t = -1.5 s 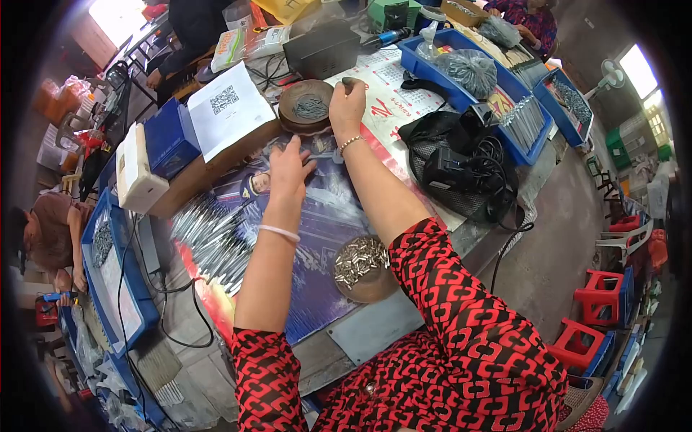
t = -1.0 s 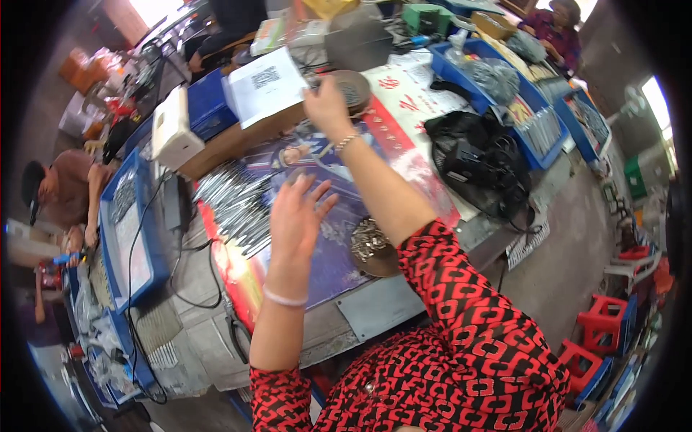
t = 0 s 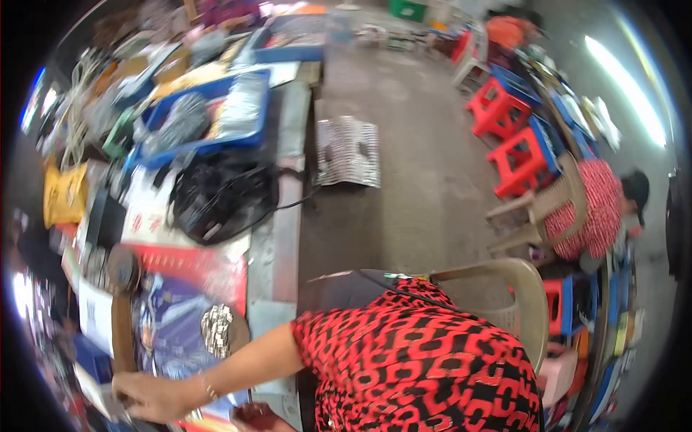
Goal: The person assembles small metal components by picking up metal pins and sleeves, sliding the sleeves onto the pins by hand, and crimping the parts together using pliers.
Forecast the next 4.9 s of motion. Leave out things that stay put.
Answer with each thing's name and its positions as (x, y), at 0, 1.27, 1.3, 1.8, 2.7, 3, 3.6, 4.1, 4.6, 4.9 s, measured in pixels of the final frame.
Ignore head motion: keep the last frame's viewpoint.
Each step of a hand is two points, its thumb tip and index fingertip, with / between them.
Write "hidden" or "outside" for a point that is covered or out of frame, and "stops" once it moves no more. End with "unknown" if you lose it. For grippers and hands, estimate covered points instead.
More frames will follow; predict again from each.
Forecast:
stack of round brown dishes holding small dark parts: (123, 269) (134, 252) (134, 252) (136, 236) (93, 282) (92, 292) (90, 295) stops
left hand: (235, 412)/(229, 397) (267, 416)/(265, 410) (266, 416)/(264, 409) (265, 415)/(263, 409) (277, 403)/(269, 398) (275, 405)/(267, 399) (274, 405)/(266, 400) (273, 404)/(265, 399) stops
right hand: (138, 411)/(123, 395) (151, 239)/(152, 243) (152, 238)/(152, 242) (149, 223)/(155, 226) (100, 265)/(104, 264) (98, 276)/(100, 276) (99, 272)/(102, 262) (103, 304)/(101, 295) (160, 426)/(158, 423) outside

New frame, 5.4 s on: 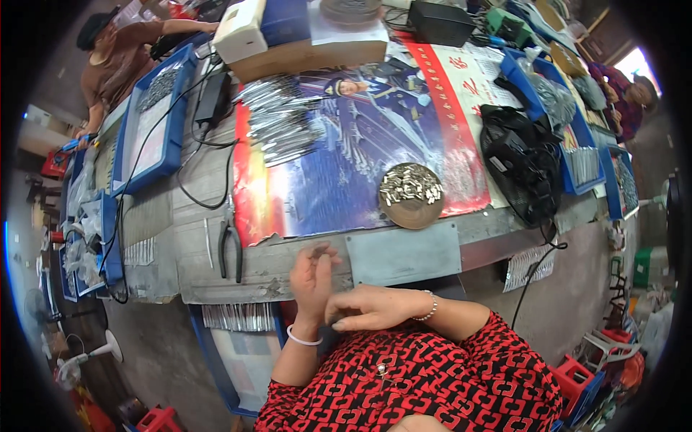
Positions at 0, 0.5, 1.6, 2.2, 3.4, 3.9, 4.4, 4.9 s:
left hand: (324, 257)/(325, 245) (330, 263)/(332, 251) (293, 217)/(294, 207) (285, 169)/(284, 158) (287, 169)/(284, 162) (274, 205)/(267, 192) (248, 246)/(228, 233) (203, 244)/(193, 234)
right hand: (340, 328)/(333, 321) (347, 310)/(341, 307) (379, 312)/(370, 307) (395, 295)/(388, 287) (400, 296)/(394, 294) (405, 290)/(400, 287) (405, 284)/(400, 283) (407, 282)/(402, 280)

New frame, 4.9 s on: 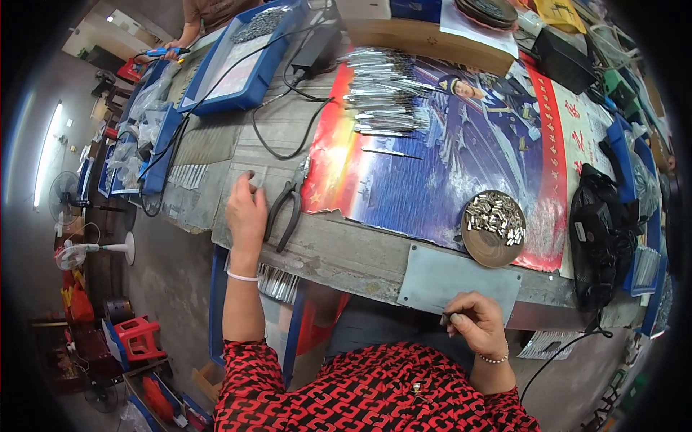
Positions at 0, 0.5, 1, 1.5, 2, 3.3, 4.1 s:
slim silver metal tube with pin tip: (390, 154) (390, 154) (390, 164) (431, 302) (427, 337) hidden hidden
left hand: (258, 189)/(251, 175) (377, 174)/(385, 156) (378, 178)/(390, 164) (424, 309)/(439, 304) (425, 332)/(439, 331) outside outside
right hand: (453, 316)/(449, 312) (451, 313)/(446, 310) (447, 317)/(442, 314) (461, 291)/(452, 282) (508, 279)/(501, 279) (460, 296)/(461, 295) (469, 303)/(467, 301)

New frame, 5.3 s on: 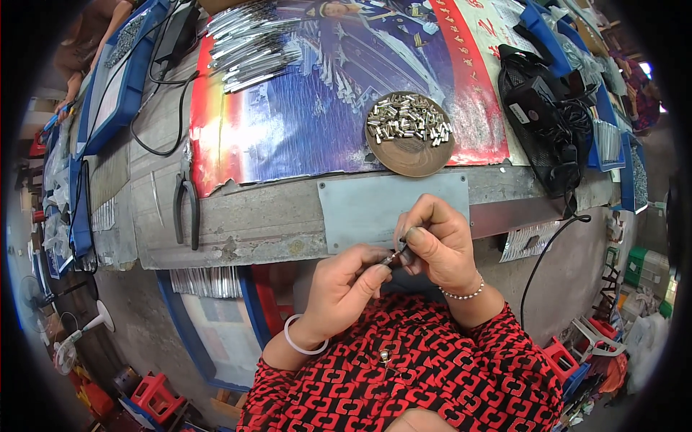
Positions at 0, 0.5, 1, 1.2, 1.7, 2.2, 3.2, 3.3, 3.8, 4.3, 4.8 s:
slim silver metal tube with pin tip: (388, 260) (386, 260) (383, 266) (386, 269) (388, 264) (395, 261) (397, 269) (388, 262) (365, 249) (330, 236) (308, 225)
left hand: (382, 269)/(388, 260) (383, 268)/(388, 260) (377, 273)/(385, 267) (377, 275)/(388, 270) (381, 267)/(394, 272) (383, 265)/(399, 274) (390, 275)/(400, 273) (383, 272)/(395, 269) (360, 258)/(374, 254) (334, 245)/(342, 238) (307, 236)/(312, 236)
right hand: (411, 231)/(409, 234) (403, 238)/(406, 238) (402, 247)/(402, 248) (405, 247)/(408, 244) (408, 235)/(402, 243) (420, 223)/(410, 230) (468, 189)/(457, 192) (453, 195)/(439, 197) (403, 224)/(396, 201) (357, 241)/(350, 234) (332, 226)/(324, 216)

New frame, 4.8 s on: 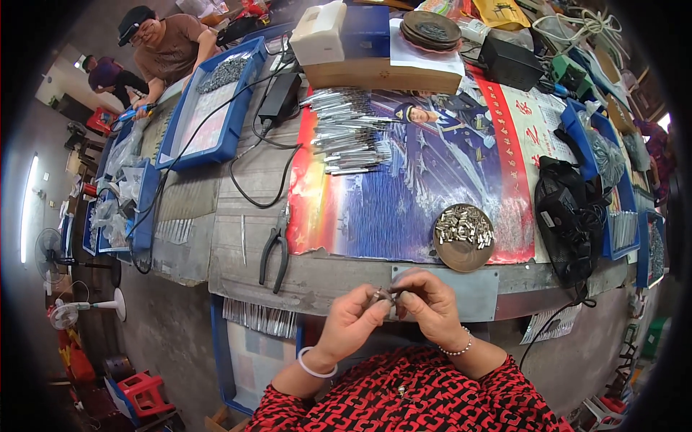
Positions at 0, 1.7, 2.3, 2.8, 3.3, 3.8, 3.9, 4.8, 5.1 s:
slim silver metal tube with pin tip: (385, 296) (367, 283) (375, 284) (372, 289) (370, 287) (349, 279) (353, 284) (413, 319) (409, 321)
left hand: (384, 304)/(386, 304) (370, 296)/(368, 284) (376, 287)/(378, 279) (377, 290)/(378, 283) (373, 289)/(377, 283) (353, 282)/(361, 278) (354, 287)/(364, 284) (414, 322)/(416, 316) (409, 327)/(413, 320)
right hand: (402, 300)/(398, 292) (535, 114)/(528, 104) (432, 21)/(430, 15) (436, 19)/(435, 21) outside (372, 221)/(372, 193) (383, 248)/(384, 222) (447, 311)/(436, 303) (437, 315)/(426, 306)

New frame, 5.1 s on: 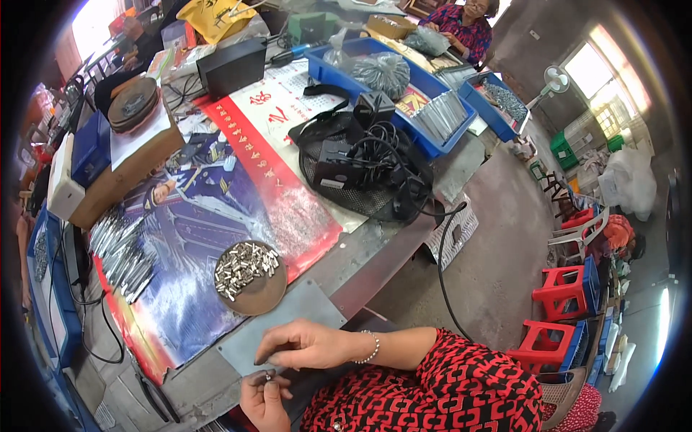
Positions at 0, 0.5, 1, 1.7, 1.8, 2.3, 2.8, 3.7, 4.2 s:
slim silver metal tube with pin tip: (269, 377) (269, 374) (267, 383) (284, 374) (283, 374) (292, 381) (279, 383) (284, 379) (271, 372)
left hand: (275, 382)/(272, 373) (272, 381)/(270, 369) (267, 387)/(267, 382) (283, 381)/(280, 372) (282, 381)/(281, 372) (295, 387)/(292, 380) (282, 388)/(283, 383) (284, 383)/(289, 377) (269, 380)/(276, 371)
right hand: (277, 361)/(261, 361) (275, 360)/(262, 357) (272, 368)/(262, 364) (285, 366)/(276, 357) (285, 365)/(276, 356) (302, 371)/(287, 364) (281, 376)/(281, 365) (282, 368)/(284, 361) (281, 301)/(276, 294)

